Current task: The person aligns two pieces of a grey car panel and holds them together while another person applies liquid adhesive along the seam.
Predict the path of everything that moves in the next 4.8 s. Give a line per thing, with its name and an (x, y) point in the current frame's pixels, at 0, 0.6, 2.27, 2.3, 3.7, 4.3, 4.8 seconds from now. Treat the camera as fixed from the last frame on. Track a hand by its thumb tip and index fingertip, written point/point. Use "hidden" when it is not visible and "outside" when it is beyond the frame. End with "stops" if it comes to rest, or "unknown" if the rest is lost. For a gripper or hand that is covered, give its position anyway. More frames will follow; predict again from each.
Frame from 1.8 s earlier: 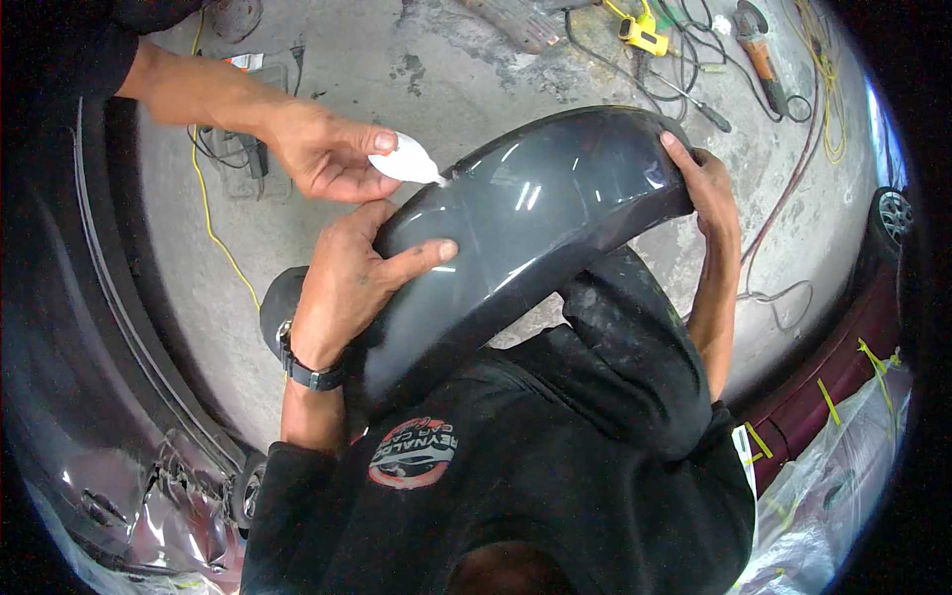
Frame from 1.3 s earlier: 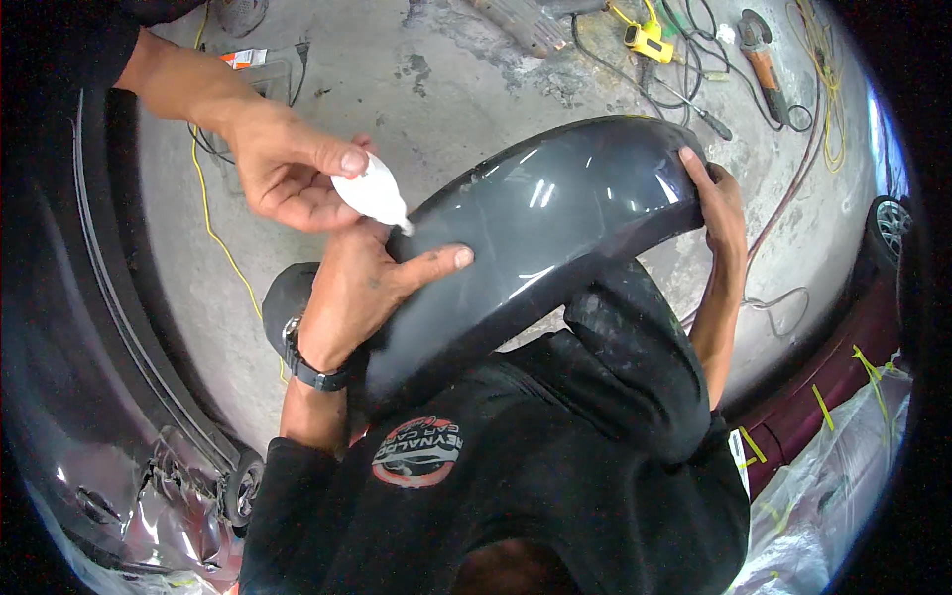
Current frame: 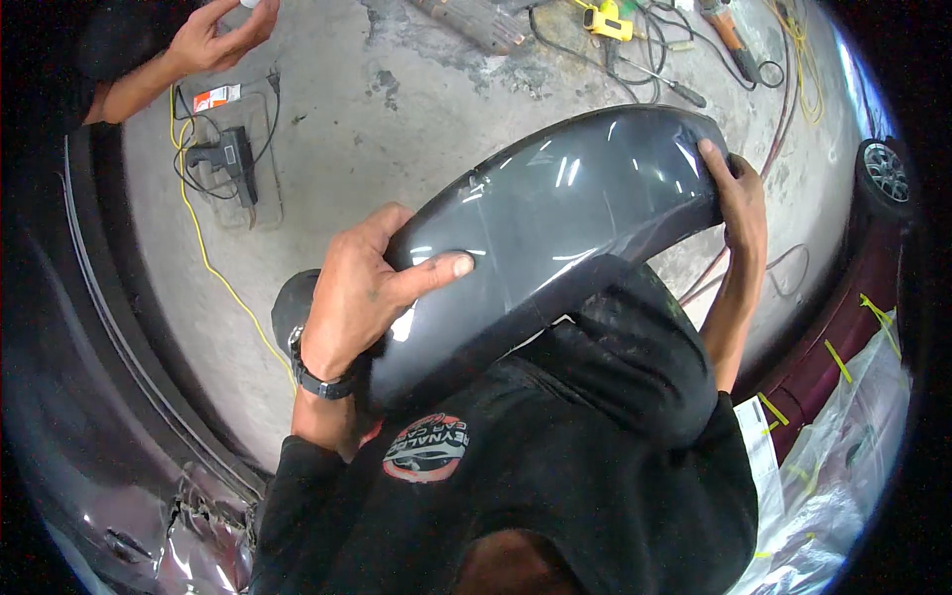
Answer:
curved glossy grey car panel: (527, 238) (524, 235) (529, 228) (529, 228) (517, 215) stops
left hand: (461, 263)/(425, 239) (462, 261)/(422, 238) (459, 263)/(467, 226) (460, 259)/(458, 218) (437, 331)/(421, 311) (437, 319)/(423, 315) (433, 321)/(425, 297)
right hand: (702, 138)/(707, 160) (700, 135)/(702, 162) (698, 134)/(703, 160) (697, 135)/(702, 161) (684, 115)/(693, 147) (688, 117)/(697, 143) (694, 117)/(703, 147)

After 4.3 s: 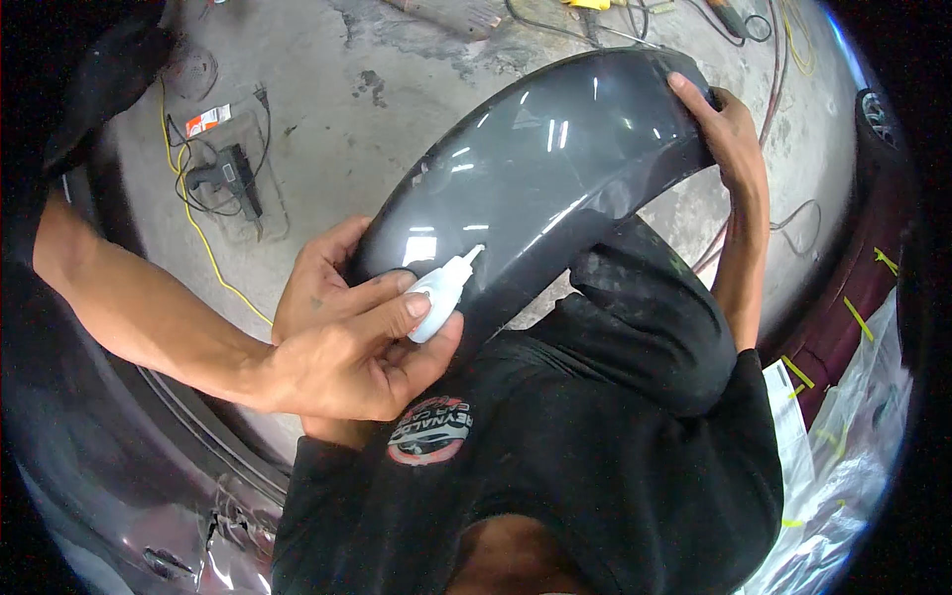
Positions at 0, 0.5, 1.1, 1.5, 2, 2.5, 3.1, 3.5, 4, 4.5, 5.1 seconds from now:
left hand: (435, 306)/(419, 303) (433, 308)/(420, 286) (422, 299)/(434, 272) (430, 302)/(434, 274) (413, 269)/(414, 237) (419, 275)/(416, 234) (382, 250)/(407, 233) (394, 255)/(413, 238) (396, 264)/(411, 237) (417, 277)/(409, 233) unknown

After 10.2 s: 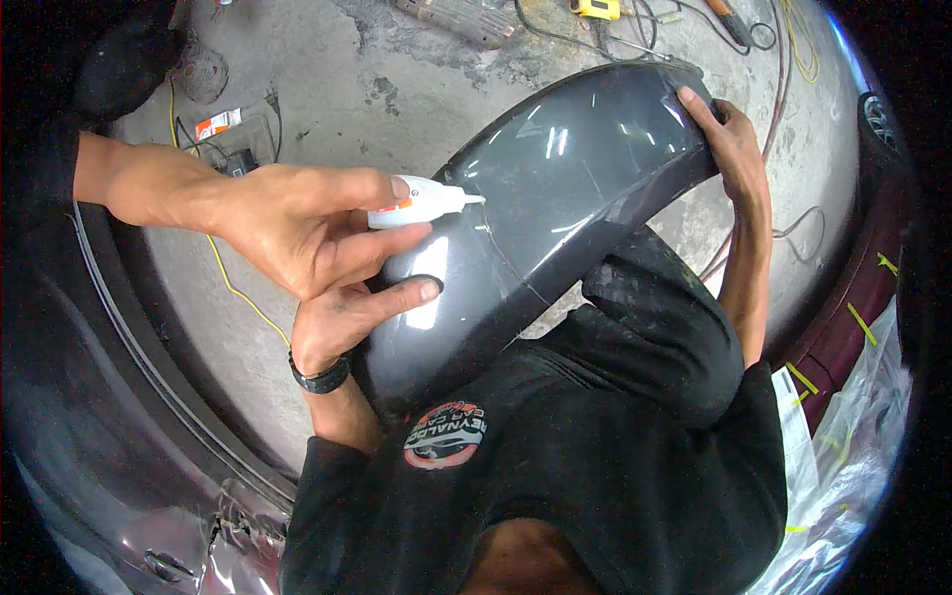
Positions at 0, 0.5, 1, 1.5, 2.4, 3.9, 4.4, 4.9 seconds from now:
curved glossy grey car panel: (518, 210) (517, 210) (518, 212) (522, 209) (539, 212) (498, 203) (507, 194) (542, 165)
left hand: (372, 233)/(404, 208) (429, 291)/(399, 227) (436, 288)/(423, 241) (439, 284)/(426, 242) (452, 281)/(442, 238) (442, 253)/(448, 208) (482, 240)/(451, 209) (484, 222)/(456, 173)
right hand: (682, 89)/(693, 118) (682, 88)/(693, 117) (683, 89)/(698, 117) (697, 91)/(709, 115) (721, 100)/(732, 126) (710, 60)/(722, 94) (697, 68)/(699, 95) (717, 63)/(719, 89)

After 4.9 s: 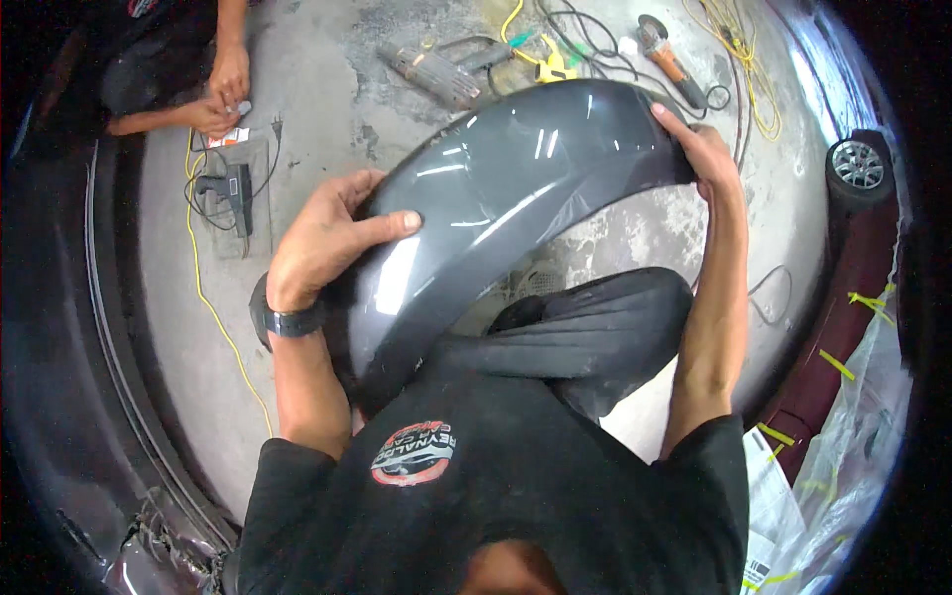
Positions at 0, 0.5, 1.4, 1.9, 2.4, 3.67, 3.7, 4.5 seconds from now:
curved glossy grey car panel: (485, 195) (494, 212) stops
left hand: (419, 220)/(406, 188) (423, 238)/(410, 204) (428, 236)/(411, 200) (436, 236)/(420, 204) (435, 235)/(421, 202) (434, 232)/(420, 200) stops

